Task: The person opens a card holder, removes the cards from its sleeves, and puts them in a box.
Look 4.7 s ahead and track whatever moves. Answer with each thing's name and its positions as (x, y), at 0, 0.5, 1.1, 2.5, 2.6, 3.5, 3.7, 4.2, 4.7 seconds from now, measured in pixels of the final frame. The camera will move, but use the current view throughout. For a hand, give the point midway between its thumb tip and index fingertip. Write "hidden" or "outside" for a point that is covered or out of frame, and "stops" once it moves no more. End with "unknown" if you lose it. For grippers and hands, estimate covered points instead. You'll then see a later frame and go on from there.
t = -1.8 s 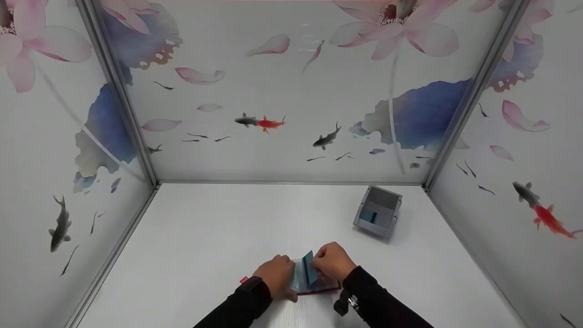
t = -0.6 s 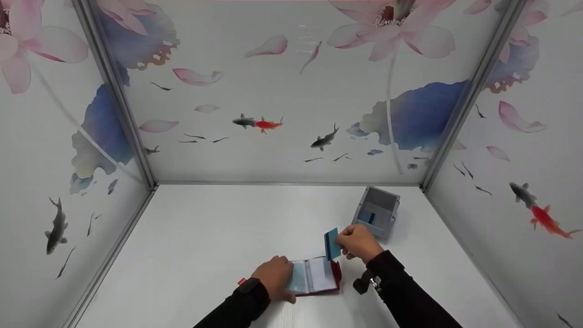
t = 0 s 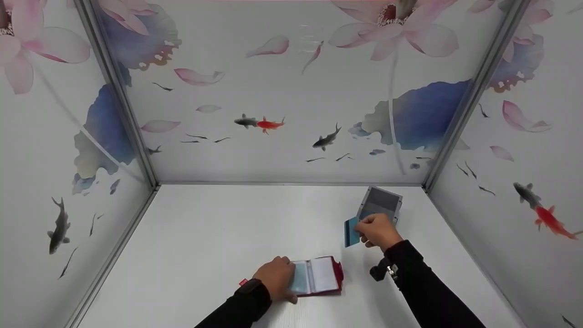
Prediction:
teal card with black stripe: (352, 231) (362, 225) (373, 214) (368, 213) (367, 213) (371, 217) stops
right hand: (359, 231) (369, 227) (383, 211) (376, 213) (374, 214) (375, 210) (377, 209) (377, 217) (341, 229)

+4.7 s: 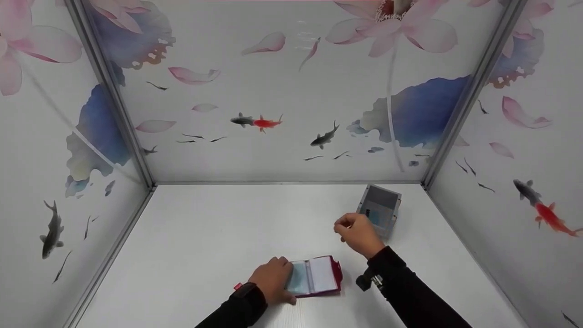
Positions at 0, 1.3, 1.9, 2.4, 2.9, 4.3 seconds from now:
right hand: (340, 229) (297, 275) (299, 272) (308, 263) (319, 266) (307, 274)

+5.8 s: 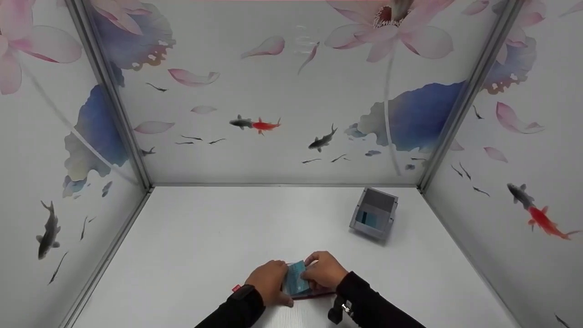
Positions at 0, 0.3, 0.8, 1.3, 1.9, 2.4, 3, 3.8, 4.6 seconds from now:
teal patterned card: (298, 277) (305, 274) (317, 265) (340, 233) (367, 215) (373, 213) (371, 211) (364, 212) (367, 218)
right hand: (307, 272) (313, 267) (325, 258) (349, 229) (376, 211) (383, 208) (381, 213) (372, 219) (373, 219)

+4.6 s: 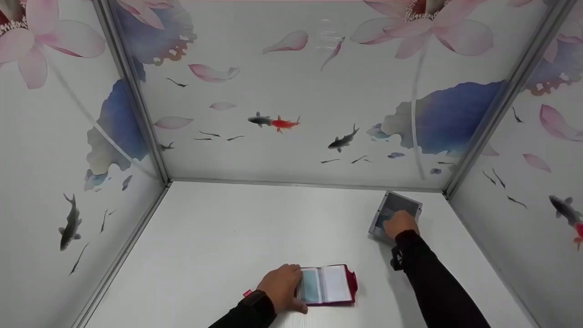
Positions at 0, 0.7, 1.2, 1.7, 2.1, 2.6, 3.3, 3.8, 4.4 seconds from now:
red card holder with clear sleeves: (321, 285) (320, 285) (319, 285) (320, 287) (313, 290) (308, 285) (312, 288) (320, 287) (321, 287)
right hand: (394, 227) (385, 220) (358, 232) (324, 254) (310, 276) (307, 286) (313, 270) (332, 273) (332, 276)

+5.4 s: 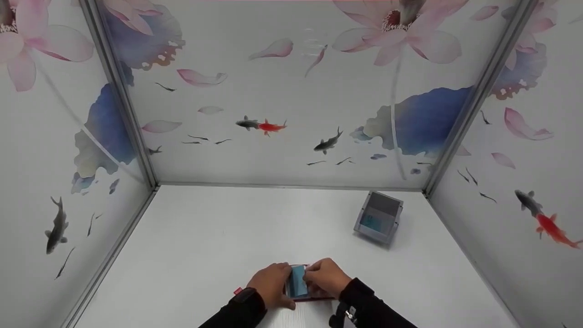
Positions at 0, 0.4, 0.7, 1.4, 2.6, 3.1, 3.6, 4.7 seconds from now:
teal card with black stripe: (299, 282) (299, 280) (302, 280) (321, 268) (380, 214) (377, 212) (371, 218) (372, 222)
right hand: (308, 277) (309, 280) (311, 280) (329, 265) (391, 217) (386, 214) (381, 218) (378, 221)

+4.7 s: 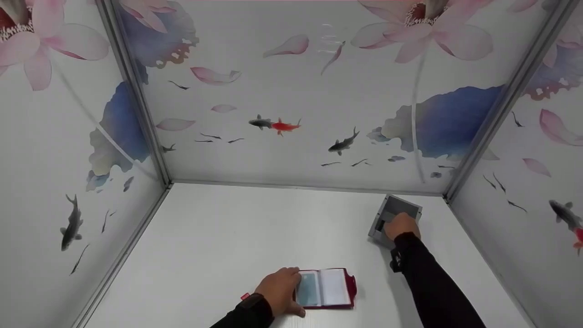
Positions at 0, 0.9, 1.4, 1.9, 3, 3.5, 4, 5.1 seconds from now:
right hand: (395, 228) (355, 252) (320, 282) (311, 290) (329, 287) (325, 288) (319, 282) (322, 289)

